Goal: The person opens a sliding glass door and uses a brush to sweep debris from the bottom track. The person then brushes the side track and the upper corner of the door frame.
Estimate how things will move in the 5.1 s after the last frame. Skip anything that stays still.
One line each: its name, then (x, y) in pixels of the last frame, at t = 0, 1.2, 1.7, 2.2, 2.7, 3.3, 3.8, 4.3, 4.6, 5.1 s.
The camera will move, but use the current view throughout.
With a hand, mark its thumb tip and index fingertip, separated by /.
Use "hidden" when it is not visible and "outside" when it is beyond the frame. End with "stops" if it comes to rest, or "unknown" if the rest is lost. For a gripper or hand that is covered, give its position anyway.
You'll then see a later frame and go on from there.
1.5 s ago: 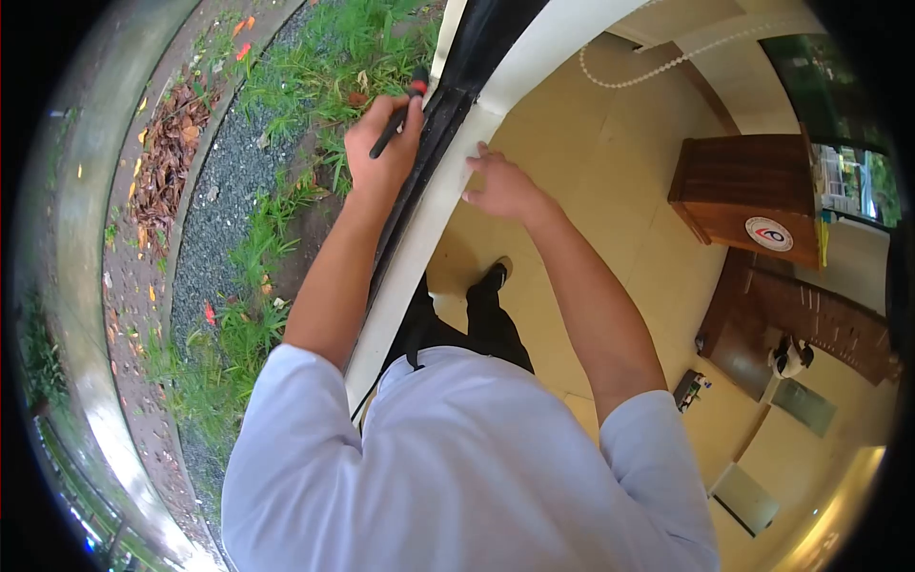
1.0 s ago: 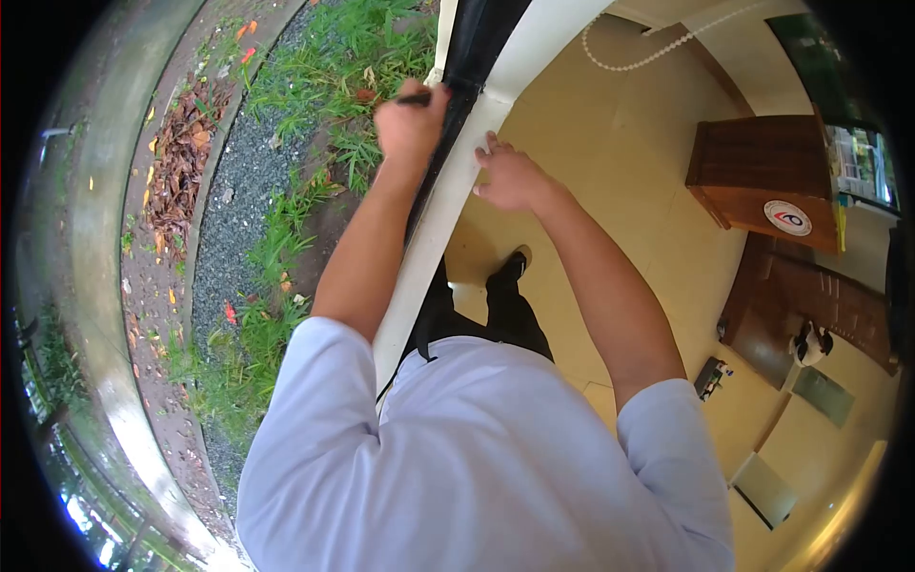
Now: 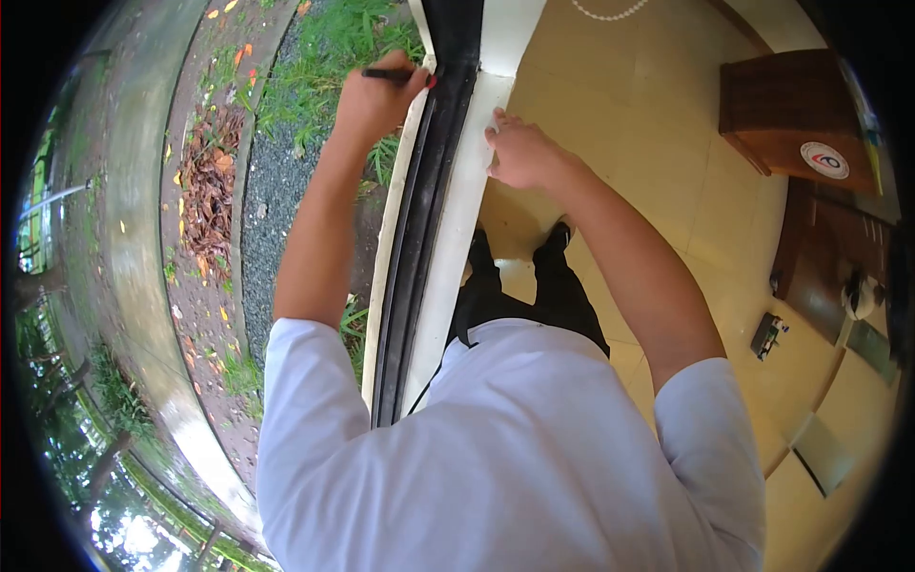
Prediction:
black brush with red band: (400, 76) (371, 80) (420, 80) (429, 86) (433, 67) (430, 48) (428, 52) (426, 76) (388, 83) (384, 79)
left hand: (423, 79)/(404, 82) (395, 68)/(389, 71) (439, 72)/(430, 67) (451, 71)/(443, 71) (458, 55)/(441, 63) (461, 43)/(446, 53) (457, 45)/(443, 52) (454, 72)/(439, 83) (422, 78)/(407, 86) (415, 68)/(404, 78)

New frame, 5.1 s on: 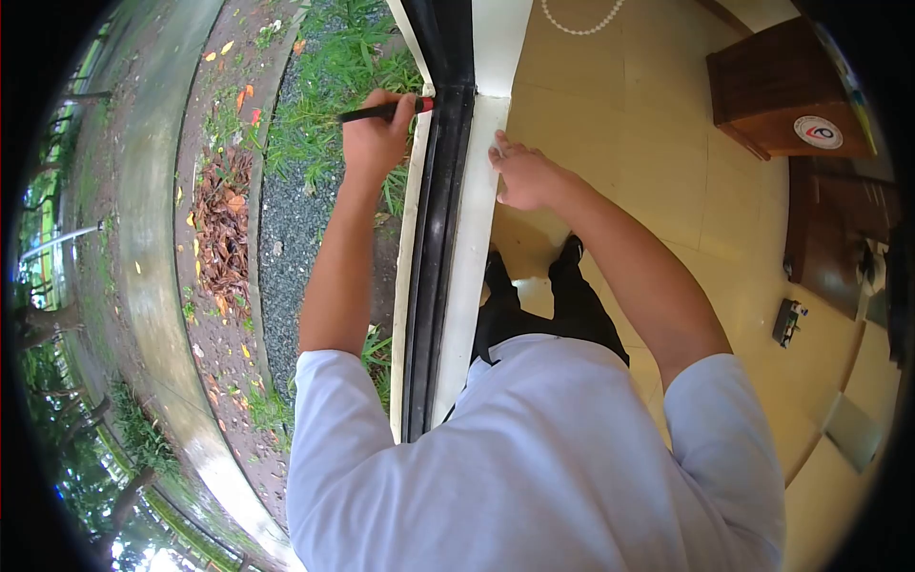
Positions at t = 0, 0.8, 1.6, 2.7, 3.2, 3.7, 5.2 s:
black brush with red band: (389, 110) (396, 98) (391, 100) hidden outside hidden hidden
left hand: (416, 97)/(407, 108) (430, 86)/(418, 90) (422, 84)/(414, 90) unknown

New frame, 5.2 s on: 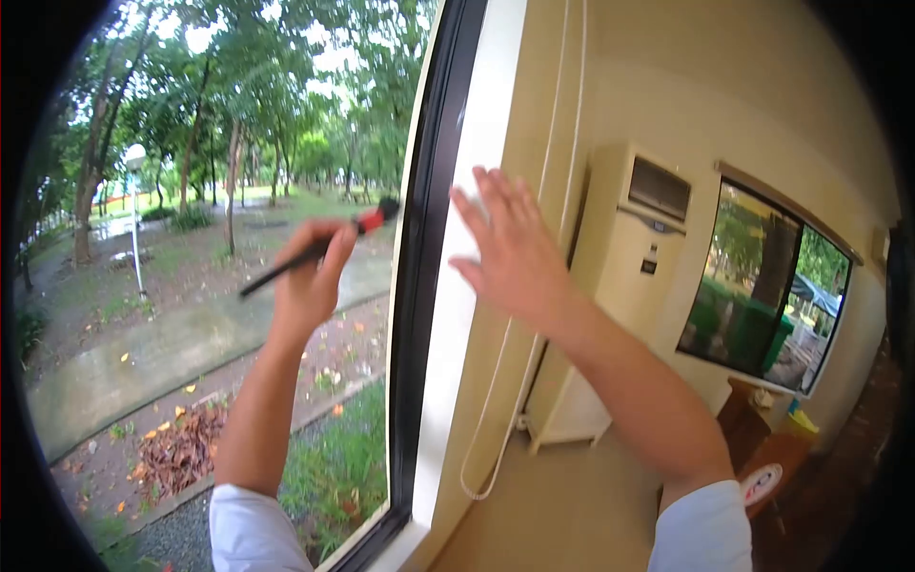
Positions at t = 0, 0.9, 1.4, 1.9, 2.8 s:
black brush with red band: (323, 246) outside outside (436, 47) (342, 239)
left hand: (350, 235)/(347, 237) outside outside (405, 40)/(391, 58) (339, 248)/(339, 243)
right hand: (457, 258)/(453, 196) (473, 37)/outside (468, 99)/(491, 28) (460, 189)/(466, 105) (445, 247)/(454, 161)

